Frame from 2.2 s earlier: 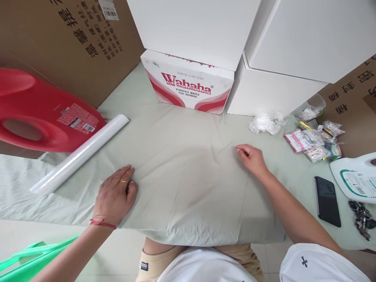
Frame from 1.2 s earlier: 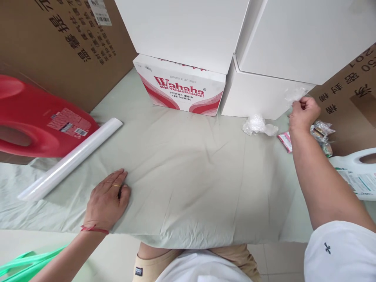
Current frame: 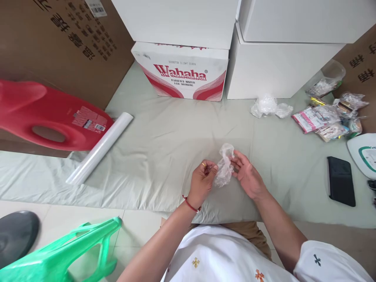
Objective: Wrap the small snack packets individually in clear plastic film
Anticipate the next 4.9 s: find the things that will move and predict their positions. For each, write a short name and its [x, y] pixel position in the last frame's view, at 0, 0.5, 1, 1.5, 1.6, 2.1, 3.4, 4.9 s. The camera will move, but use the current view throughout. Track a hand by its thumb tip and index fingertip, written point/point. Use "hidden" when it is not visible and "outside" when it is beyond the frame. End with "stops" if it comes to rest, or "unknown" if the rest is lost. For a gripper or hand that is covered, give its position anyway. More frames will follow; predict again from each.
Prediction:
clear plastic film sheet: [224, 165] [224, 167] [214, 175] [213, 184] [213, 184] [207, 176] [197, 178] [197, 178]
pink plastic bowl: hidden hidden [129, 77] [129, 77] [129, 77] [129, 77] [129, 87] [191, 92]
bunch of colorful snack packets: hidden [120, 54] [120, 54] [120, 54] [120, 54] [120, 54] [114, 73] [189, 88]
left hand: [219, 165]/[215, 170] [201, 165]/[199, 170] [184, 162]/[182, 167] [189, 165]/[191, 159] [193, 167]/[188, 153] [180, 168]/[174, 166] [140, 96]/[142, 95] [164, 102]/[160, 109]
right hand: [243, 162]/[231, 155] [243, 155]/[242, 158] [236, 161]/[236, 164] [210, 171]/[205, 153] [201, 168]/[198, 161] [217, 139]/[216, 142] [208, 170]/[203, 171] [209, 169]/[205, 173]

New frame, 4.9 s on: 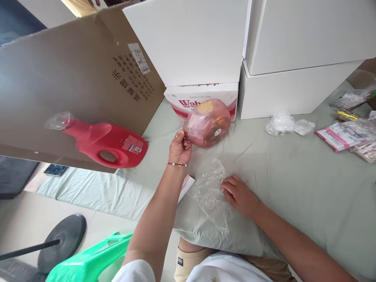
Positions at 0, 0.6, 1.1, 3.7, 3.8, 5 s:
pink plastic bowl: [207, 123] [208, 118] [209, 108] [328, 182] [325, 174] [366, 159]
roll of plastic film: [186, 186] [186, 186] [186, 186] hidden [164, 202] [164, 202]
bunch of colorful snack packets: [206, 120] [208, 128] [205, 122] [207, 126] stops
left hand: [186, 129]/[183, 135] [188, 134]/[185, 140] [194, 133]/[193, 134] unknown
right hand: [225, 189]/[221, 193] [225, 188]/[222, 191] [226, 187]/[222, 190] [319, 216]/[315, 216] [320, 208]/[312, 206] [350, 183]/[352, 184]

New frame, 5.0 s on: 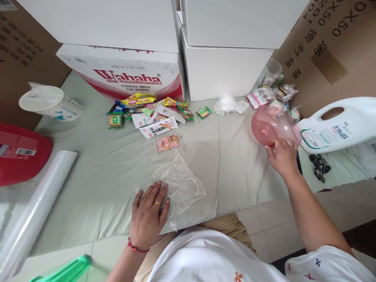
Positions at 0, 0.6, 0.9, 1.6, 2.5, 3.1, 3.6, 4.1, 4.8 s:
pink plastic bowl: [276, 128] [278, 110] [270, 123] [268, 130] [268, 130] [276, 109] [281, 106] [256, 105] [278, 107]
small wrapped biscuit packet: hidden hidden [294, 114] [286, 115] [269, 130] [273, 107] [276, 105] [274, 106] [271, 106]
right hand: [267, 146]/[269, 146] [269, 126]/[268, 124] [271, 143]/[271, 144] [278, 113]/[285, 116] [255, 154]/[256, 144] [278, 128]/[277, 126] [272, 124]/[273, 118] [265, 121]/[266, 120] [275, 126]/[276, 124]

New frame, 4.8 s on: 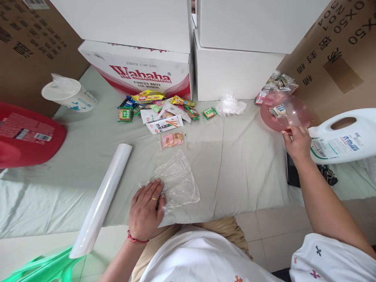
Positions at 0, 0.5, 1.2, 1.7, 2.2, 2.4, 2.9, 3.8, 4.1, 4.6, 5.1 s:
clear plastic film sheet: [174, 181] [174, 181] [174, 181] [174, 181] [174, 181] [174, 181] [174, 181] [199, 164] [197, 167] [203, 170] [191, 179]
pink plastic bowl: [286, 113] [279, 126] [279, 126] [289, 123] [284, 99] [281, 93] stops
small wrapped biscuit packet: [278, 111] [279, 122] [279, 122] [281, 122] [278, 100] [275, 94] stops
film-wrapped pink snack packet: [263, 96] [263, 96] [264, 88] [266, 88] [266, 88] hidden hidden hidden hidden hidden hidden
left hand: [162, 195]/[165, 183] [162, 195]/[165, 182] [161, 195]/[164, 180] [162, 196]/[164, 181] [161, 196]/[164, 182] [161, 196]/[164, 181] [162, 195]/[166, 181] [165, 186]/[167, 172] [176, 171]/[170, 164] [183, 165]/[180, 169] [153, 180]/[150, 178]
right hand: [281, 131]/[282, 130] [285, 118]/[279, 113] [261, 94]/[266, 98] [287, 144]/[289, 143] [279, 117]/[282, 116] [276, 111]/[281, 108] [277, 113]/[283, 99] [217, 155]/[220, 156] [214, 157]/[220, 159] [220, 161]/[224, 162] [211, 165]/[212, 168]

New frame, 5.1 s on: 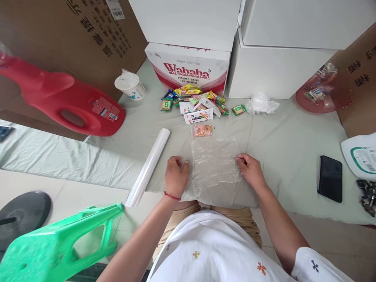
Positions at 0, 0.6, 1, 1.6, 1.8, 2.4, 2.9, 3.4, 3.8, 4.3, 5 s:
white spicy-strip snack packet: [199, 117] [199, 117] [199, 117] [199, 117] [194, 117] [227, 137] [215, 160] stops
left hand: [184, 162]/[182, 160] [204, 168]/[204, 155] [207, 174]/[203, 156] [207, 173]/[199, 153] stops
right hand: [236, 158]/[236, 161] [239, 176]/[237, 166] [234, 162]/[230, 154] [220, 127]/[215, 121] [206, 118]/[199, 108] [225, 143]/[227, 142] [224, 165]/[224, 158] [225, 172]/[222, 165] [215, 198]/[205, 193] [223, 213]/[215, 209] [235, 187]/[229, 186]

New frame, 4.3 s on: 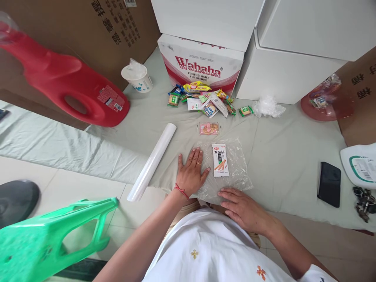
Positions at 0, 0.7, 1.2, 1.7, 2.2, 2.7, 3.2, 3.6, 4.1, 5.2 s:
white spicy-strip snack packet: [197, 104] [197, 104] [197, 104] [197, 104] [197, 104] [194, 104] [211, 134] [225, 160] [222, 161] [222, 159]
right hand: [226, 212]/[219, 208] [240, 187]/[233, 186] [216, 166]/[230, 148] [218, 165]/[228, 153] [222, 163]/[229, 153] [198, 110]/[196, 109] unknown

